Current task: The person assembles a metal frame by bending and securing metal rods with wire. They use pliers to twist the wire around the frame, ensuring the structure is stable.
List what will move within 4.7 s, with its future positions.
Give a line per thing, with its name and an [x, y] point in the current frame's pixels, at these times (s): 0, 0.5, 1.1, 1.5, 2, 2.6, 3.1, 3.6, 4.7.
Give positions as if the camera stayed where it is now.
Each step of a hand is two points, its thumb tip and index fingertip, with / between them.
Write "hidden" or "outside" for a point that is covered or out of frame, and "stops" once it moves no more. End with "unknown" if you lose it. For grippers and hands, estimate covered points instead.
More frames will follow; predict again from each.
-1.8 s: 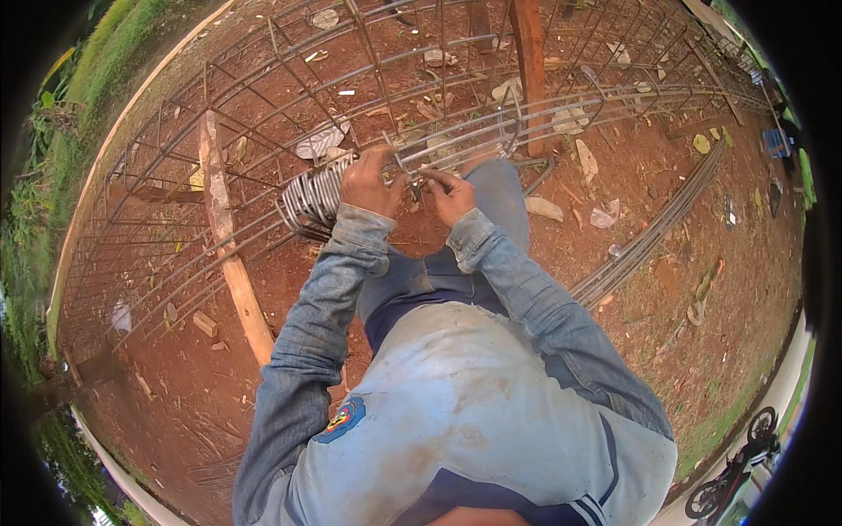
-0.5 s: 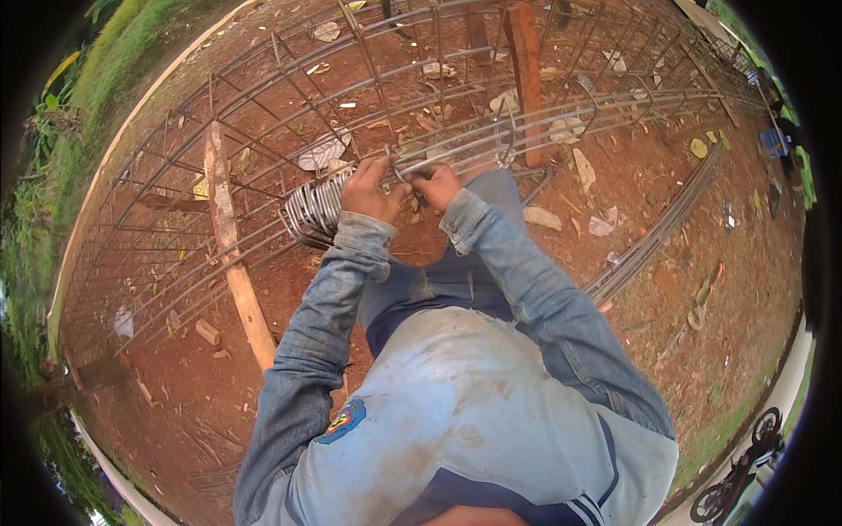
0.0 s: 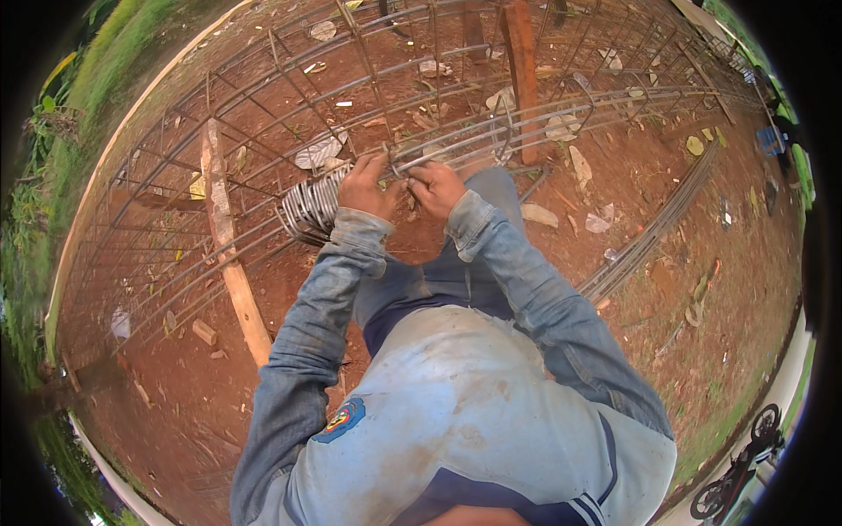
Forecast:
left hand: [401, 185]/[387, 154] [402, 186]/[388, 156] [400, 184]/[396, 163] [394, 193]/[396, 167] [378, 181]/[394, 139] [362, 172]/[387, 144] [376, 166]/[389, 152] [375, 166]/[382, 155] [395, 179]/[385, 176]
right hand: [412, 183]/[406, 172] [404, 185]/[397, 181] [401, 188]/[392, 184] [403, 187]/[394, 180] [396, 185]/[387, 176] [392, 185]/[385, 174] [393, 187]/[385, 177] [388, 188]/[381, 176] [401, 190]/[393, 180]

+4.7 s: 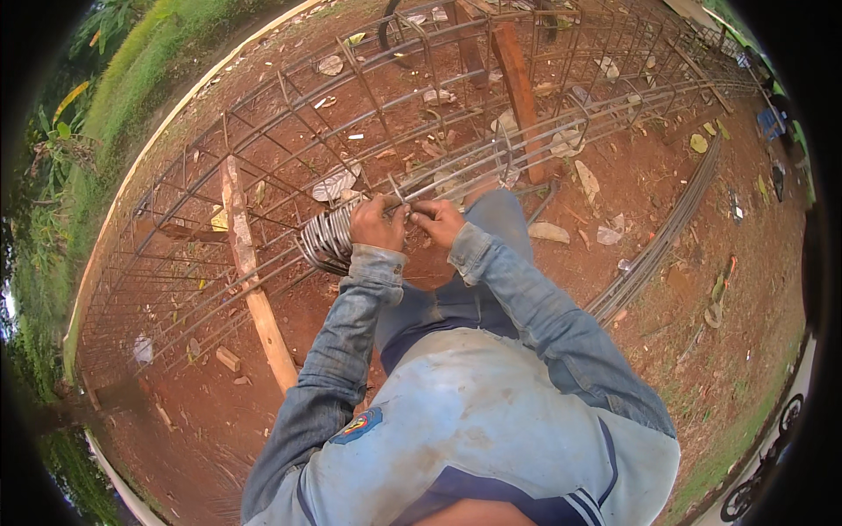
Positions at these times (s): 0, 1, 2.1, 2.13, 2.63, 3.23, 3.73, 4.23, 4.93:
green-handled pliers: [546, 195] [546, 195] [546, 195] [546, 195] [549, 199] [534, 208] [601, 290] [512, 262] [471, 191]
thin tie wire: [405, 210] [410, 183] [388, 210] [395, 210] [399, 213] [402, 210] [407, 205] [407, 201] [415, 191]
left hand: [404, 208]/[395, 205] [411, 206]/[403, 203] [393, 203]/[386, 196] [391, 205]/[385, 199] [405, 217]/[391, 204] [401, 218]/[393, 210] [406, 211]/[398, 204] [410, 209]/[399, 197] [418, 203]/[401, 184]
right hand: [411, 217]/[403, 208] [417, 176]/[418, 170] [404, 228]/[400, 211] [408, 227]/[402, 210] [536, 215]/[533, 217] [524, 214]/[526, 220] [602, 301]/[611, 295] [522, 308]/[525, 299] [533, 212]/[519, 195]

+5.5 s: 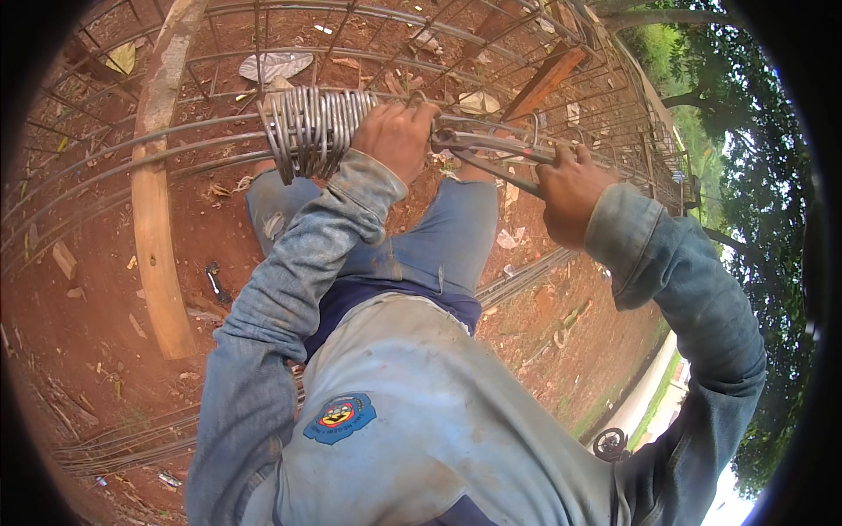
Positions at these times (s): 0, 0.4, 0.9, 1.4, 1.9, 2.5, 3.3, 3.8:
green-handled pliers: [493, 155] [502, 168] [484, 177] [493, 171] [482, 180] [472, 206] [490, 186] [484, 187]
thin tie wire: [435, 133] [439, 141] [438, 136] [432, 137] [427, 135] [425, 139] stops
left hand: [416, 137]/[428, 113] [422, 137]/[439, 111] [430, 149]/[441, 110] [427, 147]/[432, 117] [403, 146]/[427, 94] [401, 155]/[419, 101] stops
right hand: [567, 205]/[557, 181] [573, 218]/[559, 174] [551, 229]/[548, 212] [546, 211]/[535, 192] [522, 240]/[528, 222] [496, 246]/[496, 253] [534, 249]/[537, 191] [536, 235]/[537, 202]

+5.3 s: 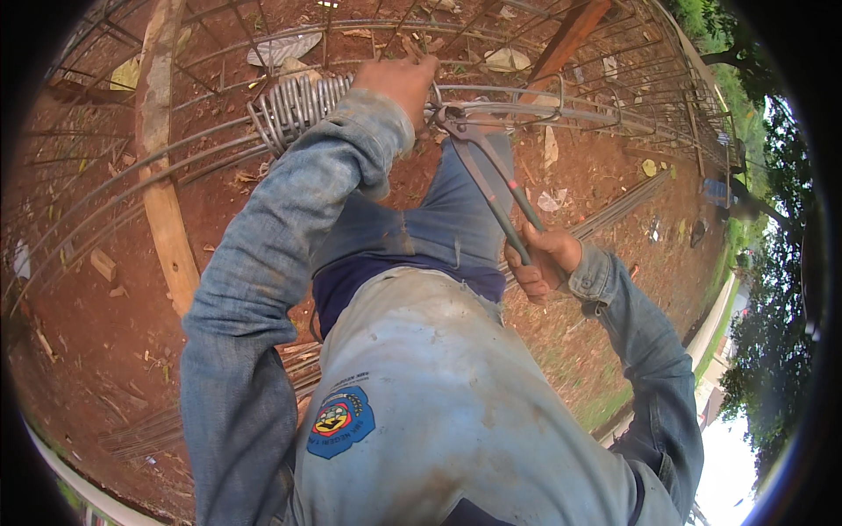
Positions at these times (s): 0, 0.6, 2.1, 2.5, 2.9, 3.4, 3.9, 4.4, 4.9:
green-handled pliers: [489, 178] [486, 199] [482, 194] [468, 181] [467, 205] [452, 194] [529, 210] [519, 244] [474, 188]
thin tie wire: [435, 112] [446, 111] [437, 109] [434, 106] [412, 114] [411, 114] [423, 130] [419, 126] [411, 130]
left hand: [415, 128]/[423, 73] [498, 210]/[513, 198] [444, 191]/[434, 168] [481, 158]/[472, 160] [395, 132]/[401, 129] [390, 131]/[393, 134] [424, 131]/[435, 136] [428, 134]/[438, 141] [416, 136]/[420, 142]
right hand: [528, 218]/[517, 262] [493, 229]/[483, 247] [523, 261]/[482, 248] [476, 249]/[457, 235] [474, 228]/[441, 236] [460, 270]/[448, 235] [525, 254]/[526, 250] [507, 278]/[509, 272] [489, 260]/[485, 243]

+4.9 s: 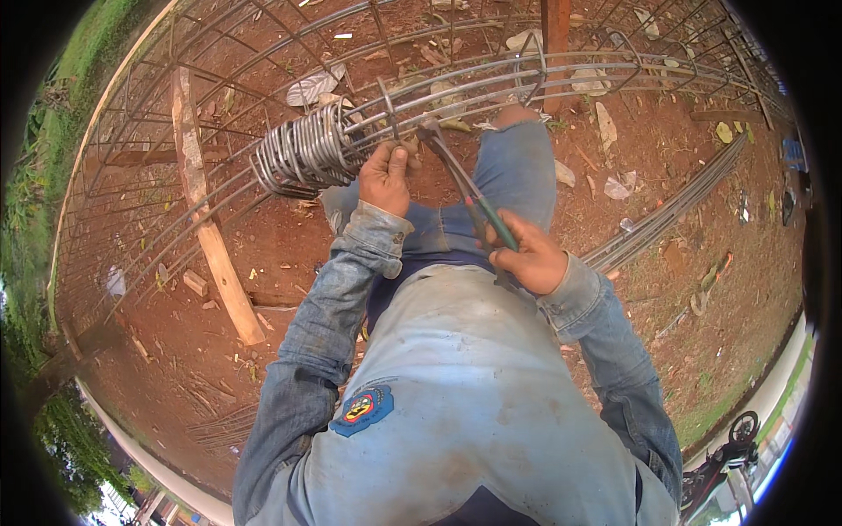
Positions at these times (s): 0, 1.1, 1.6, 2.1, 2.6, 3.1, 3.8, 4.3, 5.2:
green-handled pliers: [468, 184] [458, 184] [586, 209] [583, 265] [576, 261] [552, 160] [481, 160] [477, 158] [512, 164]
thin tie wire: [399, 141] [405, 132] [417, 134] [403, 142] [412, 137] [402, 150] [414, 142] [417, 140] [405, 150]
left hand: [402, 146]/[414, 149] [406, 147]/[412, 147] [428, 133]/[444, 137] [404, 143]/[421, 148] [429, 138]/[447, 147] [399, 157]/[412, 167] [428, 158]/[427, 172] [432, 158]/[434, 167] [412, 158]/[427, 167]
right hand: [497, 260]/[490, 242] [468, 217]/[465, 231] [576, 229]/[566, 225] [571, 277]/[577, 281] [565, 280]/[576, 282] [578, 204]/[573, 177] [526, 220]/[516, 175] [507, 198]/[519, 175] [525, 203]/[517, 211]

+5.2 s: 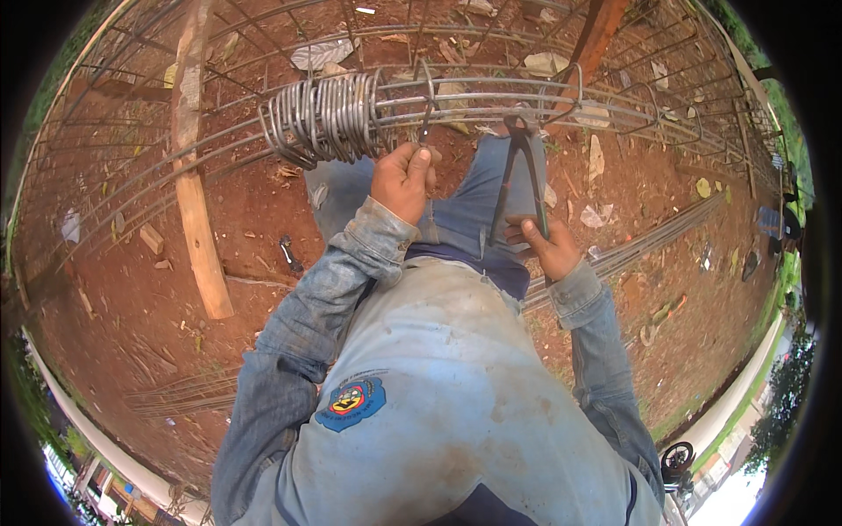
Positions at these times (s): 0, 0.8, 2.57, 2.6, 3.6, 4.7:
green-handled pliers: [520, 178] [584, 277] hidden hidden hidden hidden
thin tie wire: [425, 139] [407, 104] [472, 231] [474, 231] [446, 224] [444, 214]
left hand: [432, 149]/[442, 161] [401, 95]/[417, 107] [460, 217]/[467, 223] [456, 211]/[460, 212] [452, 203]/[445, 189] [438, 183]/[414, 171]
right hand: [527, 218]/[512, 223] [569, 289]/[562, 300] [477, 206]/[471, 210] [480, 203]/[474, 207] [457, 213]/[453, 217] [455, 209]/[459, 208]

